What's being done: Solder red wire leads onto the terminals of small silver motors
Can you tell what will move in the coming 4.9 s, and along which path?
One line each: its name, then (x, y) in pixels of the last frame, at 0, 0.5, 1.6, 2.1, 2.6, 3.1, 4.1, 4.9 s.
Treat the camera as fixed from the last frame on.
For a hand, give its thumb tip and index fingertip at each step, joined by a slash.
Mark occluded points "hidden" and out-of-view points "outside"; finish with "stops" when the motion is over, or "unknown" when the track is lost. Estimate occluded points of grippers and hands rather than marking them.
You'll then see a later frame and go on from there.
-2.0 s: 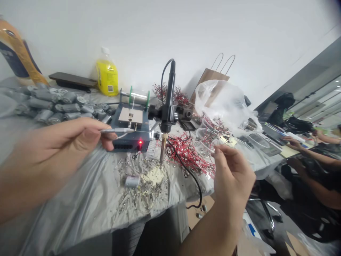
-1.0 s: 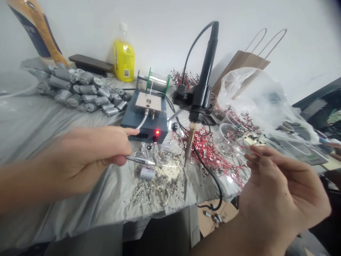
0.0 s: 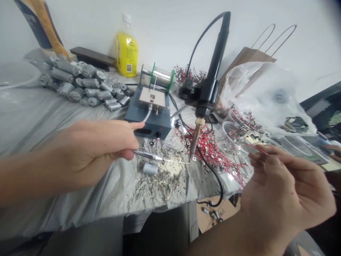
flexible metal solder feed tube with nozzle: (147, 156) (148, 155) (152, 154) (154, 154) (155, 152) (155, 111) (158, 109) (158, 109)
small silver motor: (150, 169) (150, 169) (150, 169) (150, 169) (150, 169) (150, 169) (150, 169) (169, 153)
red wire lead with metal terminal: (261, 151) (262, 151) (255, 149) (251, 148) (254, 149) (297, 184) hidden (227, 155)
left hand: (122, 145)/(129, 162) (120, 146)/(127, 162) (119, 141)/(133, 162) (116, 142)/(135, 163) (123, 137)/(137, 161) (129, 96)/(134, 131) (153, 171)/(159, 167) (165, 158)/(169, 151)
right hand: (264, 157)/(275, 158) (266, 159)/(277, 159) (259, 157)/(270, 156) (256, 155)/(265, 154) (256, 156)/(267, 156) (301, 182)/(338, 193) (243, 159)/(239, 161) (228, 160)/(226, 158)

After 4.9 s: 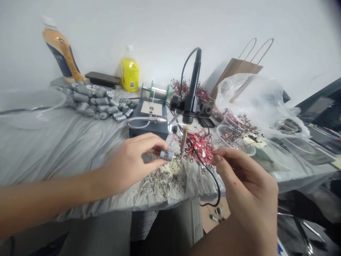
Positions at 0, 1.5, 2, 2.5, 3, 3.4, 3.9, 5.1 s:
red wire lead with metal terminal: (214, 154) (199, 152) (202, 154) (200, 156) (194, 156) (190, 157) stops
left hand: (163, 158)/(166, 153) (172, 156)/(172, 151) (175, 156)/(173, 150) (178, 165)/(172, 151) stops
right hand: (215, 157)/(214, 156) (203, 157)/(203, 151) (207, 155)/(209, 150) (206, 160)/(203, 156) (203, 160)/(197, 160) (200, 161)/(195, 161) stops

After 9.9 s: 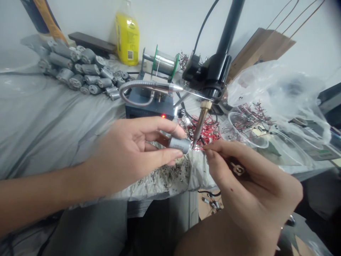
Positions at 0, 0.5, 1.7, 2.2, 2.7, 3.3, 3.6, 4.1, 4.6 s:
right hand: (212, 153)/(207, 157) (219, 152)/(211, 153) (217, 152)/(211, 152) (215, 152)/(209, 152) (214, 153)/(211, 153) (213, 152)/(210, 151) (213, 153)/(211, 150) stops

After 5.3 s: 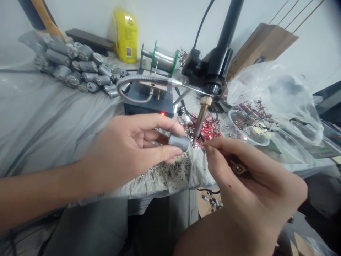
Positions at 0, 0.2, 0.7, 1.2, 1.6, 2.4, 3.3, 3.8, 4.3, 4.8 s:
small silver motor: (179, 142) (179, 142) (178, 142) (179, 143) (179, 144) (171, 145) (170, 138) (167, 139) stops
red wire lead with metal terminal: (200, 146) (200, 146) (200, 147) (201, 146) (201, 146) (196, 163) (192, 156) (184, 163) stops
left hand: (185, 151)/(183, 135) (186, 152)/(184, 136) (187, 152)/(181, 135) (187, 151)/(184, 136) (181, 151)/(180, 136) (176, 151)/(172, 138) (173, 146)/(169, 136) (170, 147)/(168, 139) stops
right hand: (214, 152)/(207, 152) (215, 151)/(208, 152) (213, 153)/(208, 157) (214, 153)/(210, 155) (212, 153)/(208, 157) (237, 146)/(231, 146) outside (258, 127)/(263, 122) (247, 132)/(249, 125) (298, 112)/(304, 115)

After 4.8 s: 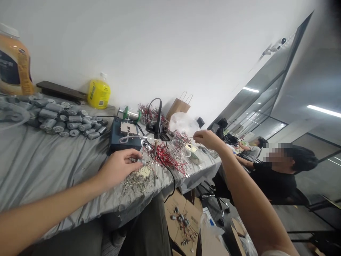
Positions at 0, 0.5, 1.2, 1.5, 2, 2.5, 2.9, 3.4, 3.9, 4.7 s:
small silver motor: (140, 161) (141, 161) (144, 160) (145, 160) (147, 160) stops
red wire lead with metal terminal: (151, 170) (152, 169) (157, 167) (158, 165) (159, 161) stops
black wire lead with metal terminal: hidden (189, 149) (169, 158) (166, 159) (166, 157) (161, 159) (161, 158) (161, 159) (160, 159) (159, 157)
left hand: (144, 164)/(141, 160) (146, 162)/(142, 159) (147, 162)/(144, 158) (146, 161)/(144, 157) (149, 164)/(146, 159) (153, 163)/(148, 157) stops
right hand: (191, 139)/(193, 140) (191, 143)/(192, 137) (169, 158)/(171, 150) (168, 158)/(167, 158) (169, 158)/(169, 155) (166, 159)/(167, 158) (167, 158)/(167, 157) (167, 158)/(168, 157) (165, 160)/(165, 157) (165, 157)/(164, 157)

